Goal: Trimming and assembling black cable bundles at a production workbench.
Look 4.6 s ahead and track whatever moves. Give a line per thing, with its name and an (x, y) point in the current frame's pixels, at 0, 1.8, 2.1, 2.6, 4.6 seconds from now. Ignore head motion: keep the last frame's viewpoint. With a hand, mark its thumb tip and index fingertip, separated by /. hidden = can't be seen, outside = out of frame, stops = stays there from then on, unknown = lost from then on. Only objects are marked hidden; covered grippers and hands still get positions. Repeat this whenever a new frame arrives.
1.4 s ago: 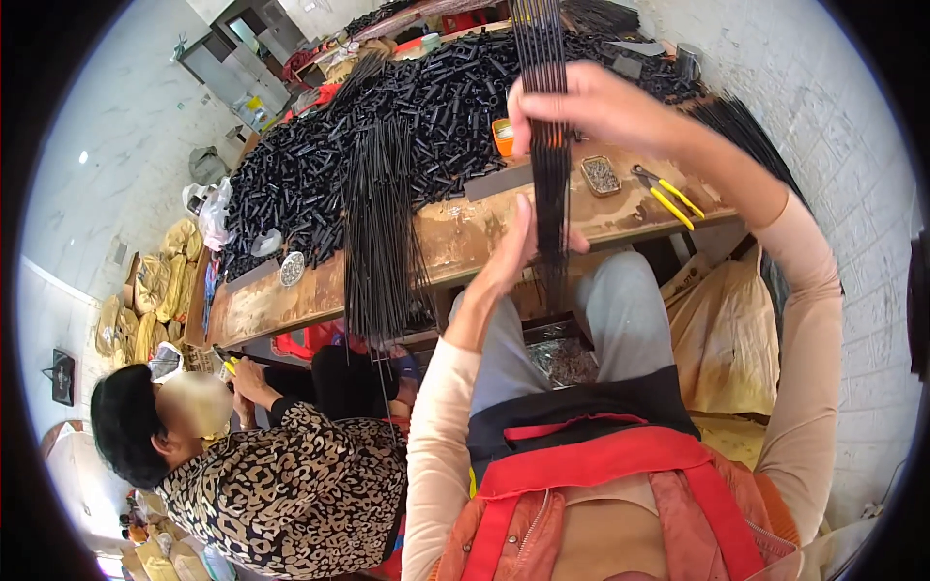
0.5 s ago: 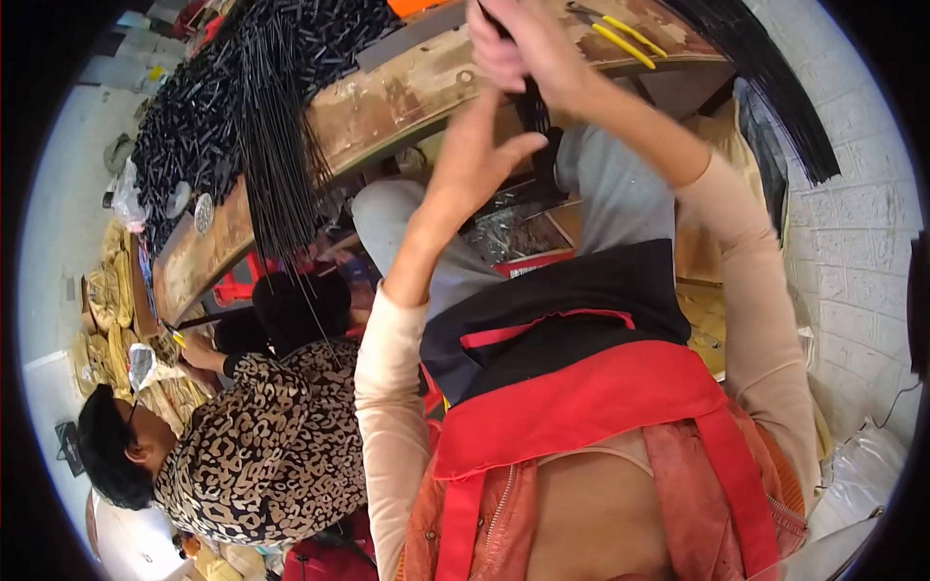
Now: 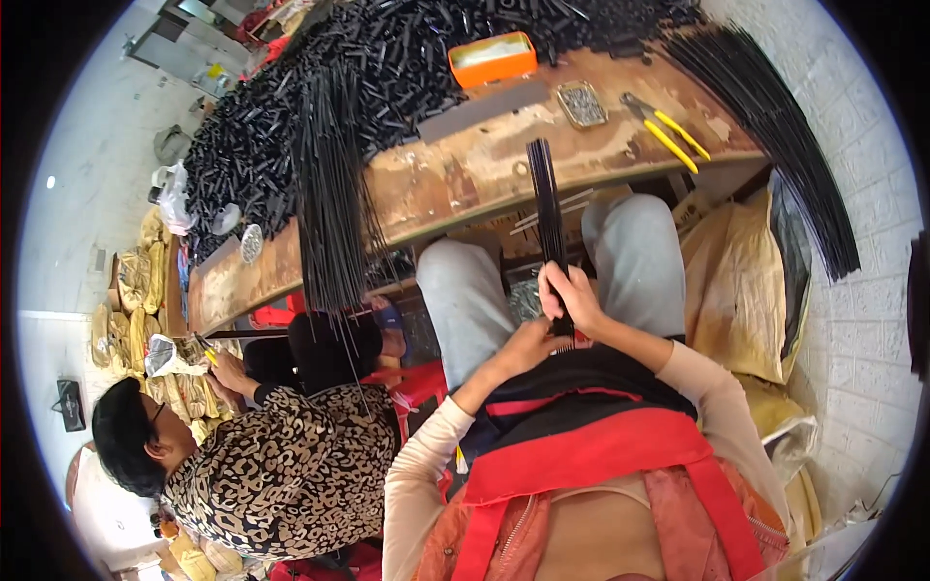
bundle of thin black ribs: (554, 254) (518, 240) (531, 269) (550, 352) hidden
black plastic flanged sleeve: hidden (440, 94) (479, 174) (413, 281) (445, 297)
small black plastic cap: hidden hidden (522, 167) (429, 249) (483, 267)
left hand: (570, 344)/(559, 333) (451, 104)/(449, 95) (533, 193)/(523, 180) (434, 250)/(441, 247) (479, 280)/(485, 265)
right hand: (547, 266)/(549, 295) (512, 265)/(507, 254) (535, 248)/(514, 258) (523, 317)/(516, 312) unknown

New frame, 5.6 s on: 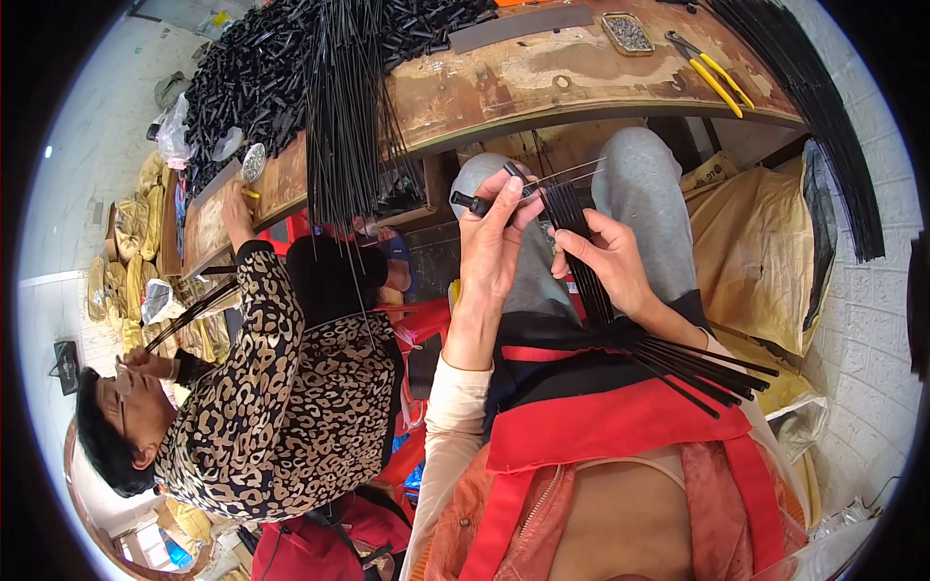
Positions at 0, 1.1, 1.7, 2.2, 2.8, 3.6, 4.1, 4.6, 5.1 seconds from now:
bundle of thin black ribs: (587, 279) (601, 288) (609, 289) (601, 278) (598, 271) (574, 228) (571, 235) (572, 244) (573, 254)
black plastic flanged sleeve: (469, 202) (496, 223) (522, 239) (514, 227) (527, 224) (508, 121) (508, 128) (513, 141) (505, 153)
small black plastic cap: (517, 174) (543, 188) (560, 200) (549, 192) (555, 185) hidden hidden hidden hidden
left hand: (510, 186)/(512, 169) (536, 203)/(544, 186) (563, 225)/(561, 198) (547, 217)/(556, 197) (547, 208)/(567, 191) (514, 130)/(515, 117) (509, 140)/(503, 127) (512, 153)/(509, 141) (511, 167)/(500, 154)
right hand: (561, 234)/(554, 235) (579, 249)/(572, 246) (593, 249)/(586, 242) (587, 244)/(576, 241) (583, 234)/(565, 226) (557, 197)/(541, 190) (552, 197)/(537, 193) (558, 204)/(538, 194) (557, 221)/(534, 208)

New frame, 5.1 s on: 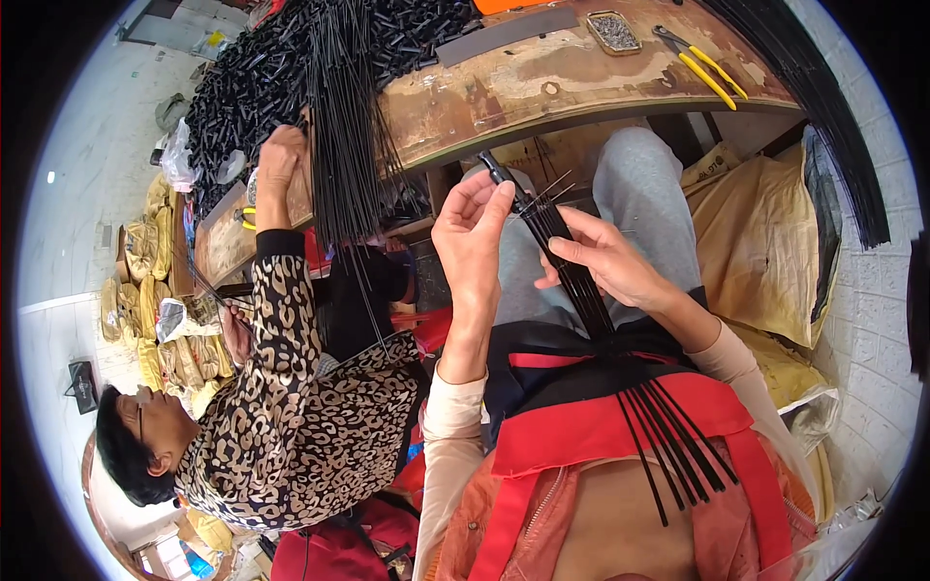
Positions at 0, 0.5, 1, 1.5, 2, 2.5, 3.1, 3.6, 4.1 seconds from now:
bundle of thin black ribs: (573, 273) (571, 266) (567, 263) (550, 241) (534, 229) (534, 232) (529, 238) (531, 244) (532, 248)
black plastic flanged sleeve: (500, 174) (501, 171) (500, 171) (495, 161) (481, 157) (481, 160) (474, 169) (471, 175) (473, 179)
left hand: (506, 189)/(495, 174) (504, 192)/(483, 164) (515, 209)/(481, 158) (514, 214)/(497, 178) (500, 208)/(490, 167) (510, 214)/(498, 170) (510, 220)/(497, 177) (505, 223)/(494, 181) (505, 224)/(498, 186)
right hand: (555, 242)/(532, 228) (552, 231)/(531, 216) (552, 232)/(527, 223) (548, 222)/(530, 194) (542, 221)/(534, 211) (541, 223)/(534, 219) (535, 226)/(537, 224) stops

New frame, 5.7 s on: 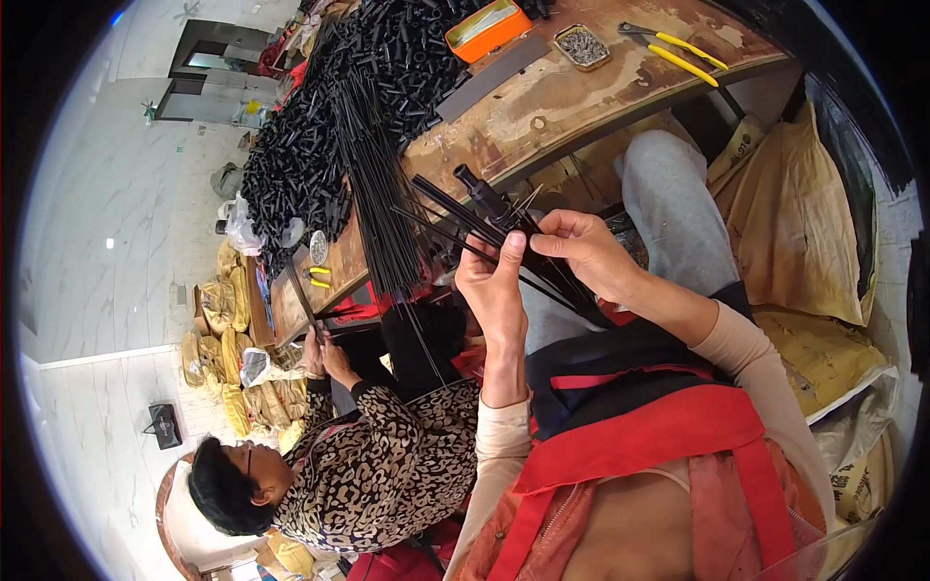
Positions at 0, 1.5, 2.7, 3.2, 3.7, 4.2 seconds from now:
bundle of thin black ribs: (535, 261) (536, 271) (526, 266) (527, 266) (538, 242) (566, 266)
black plastic flanged sleeve: (481, 193) (475, 209) (489, 224) (509, 244) (524, 215) (555, 232)
left hand: (516, 234)/(505, 225) (529, 226)/(521, 220) (536, 242)/(534, 229) (549, 253)/(551, 235) (561, 232)/(573, 229) (590, 257)/(581, 234)
right hand: (536, 242)/(537, 238) (537, 244)/(539, 242) (546, 252)/(521, 250) (559, 268)/(534, 263) (614, 217)/(607, 209) (693, 71)/(689, 68)

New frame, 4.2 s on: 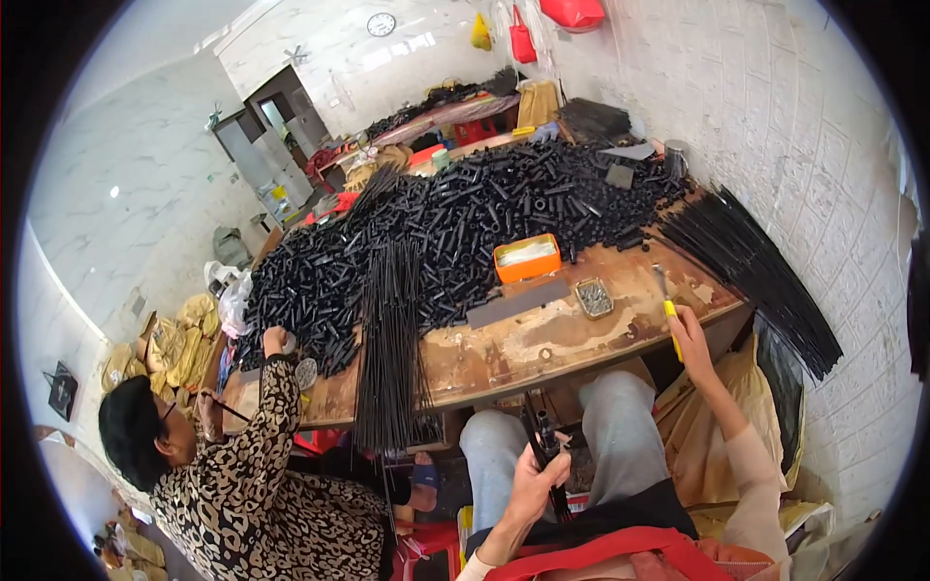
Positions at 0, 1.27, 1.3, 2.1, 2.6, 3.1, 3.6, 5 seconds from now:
bundle of thin black ribs: (548, 458) (513, 423) (511, 421) (503, 423) (507, 417) (501, 420) (503, 421) (528, 420)
black plastic flanged sleeve: (545, 431) (511, 396) (508, 389) (501, 393) (504, 390) (498, 391) (502, 394) (530, 393)
yellow-handled pliers: (668, 305) (577, 424) (577, 413) (571, 422) (570, 410) (567, 395) (570, 399) (576, 398)
left hand: (568, 453)/(564, 436) (535, 422)/(544, 400) (533, 419)/(541, 397) (516, 421)/(527, 422) (528, 413)/(533, 419) (522, 412)/(520, 421) (525, 415)/(523, 420) (547, 411)/(541, 420)
right hand: (670, 320)/(667, 316) (577, 445)/(571, 417) (577, 433)/(572, 400) (567, 403)/(591, 458) (563, 404)/(603, 422) (587, 402)/(550, 378) (589, 400)/(550, 374) (584, 423)/(580, 384)

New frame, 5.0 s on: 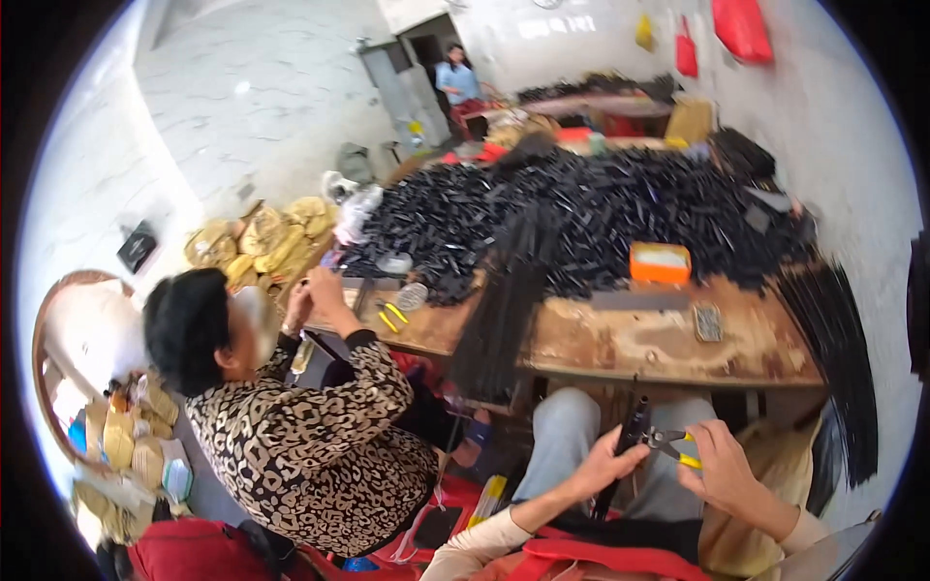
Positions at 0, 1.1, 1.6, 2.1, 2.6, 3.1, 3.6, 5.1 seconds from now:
bundle of thin black ribs: (625, 447) (604, 435) (601, 425) (598, 440) (599, 433) (618, 417) (627, 412) (606, 440)
black plastic flanged sleeve: (638, 421) (616, 410) (607, 399) (607, 416) (607, 416) (625, 397) (641, 390) (617, 410)
yellow-handled pliers: (682, 446) (664, 444) (653, 444) (640, 471) (652, 466) (698, 335) (696, 313) (669, 419)
left hand: (646, 445)/(636, 451) (629, 437)/(639, 418) (578, 395)/(632, 412) (577, 409)/(617, 444) (576, 411)/(619, 442) (630, 415)/(640, 405) (640, 408)/(650, 405) (600, 423)/(635, 411)
right hand: (676, 472)/(690, 434) (670, 461)/(679, 432) (656, 456)/(663, 441) (640, 471)/(627, 489) (650, 465)/(651, 501) (711, 347)/(707, 339) (712, 317)/(709, 313) (634, 435)/(637, 429)

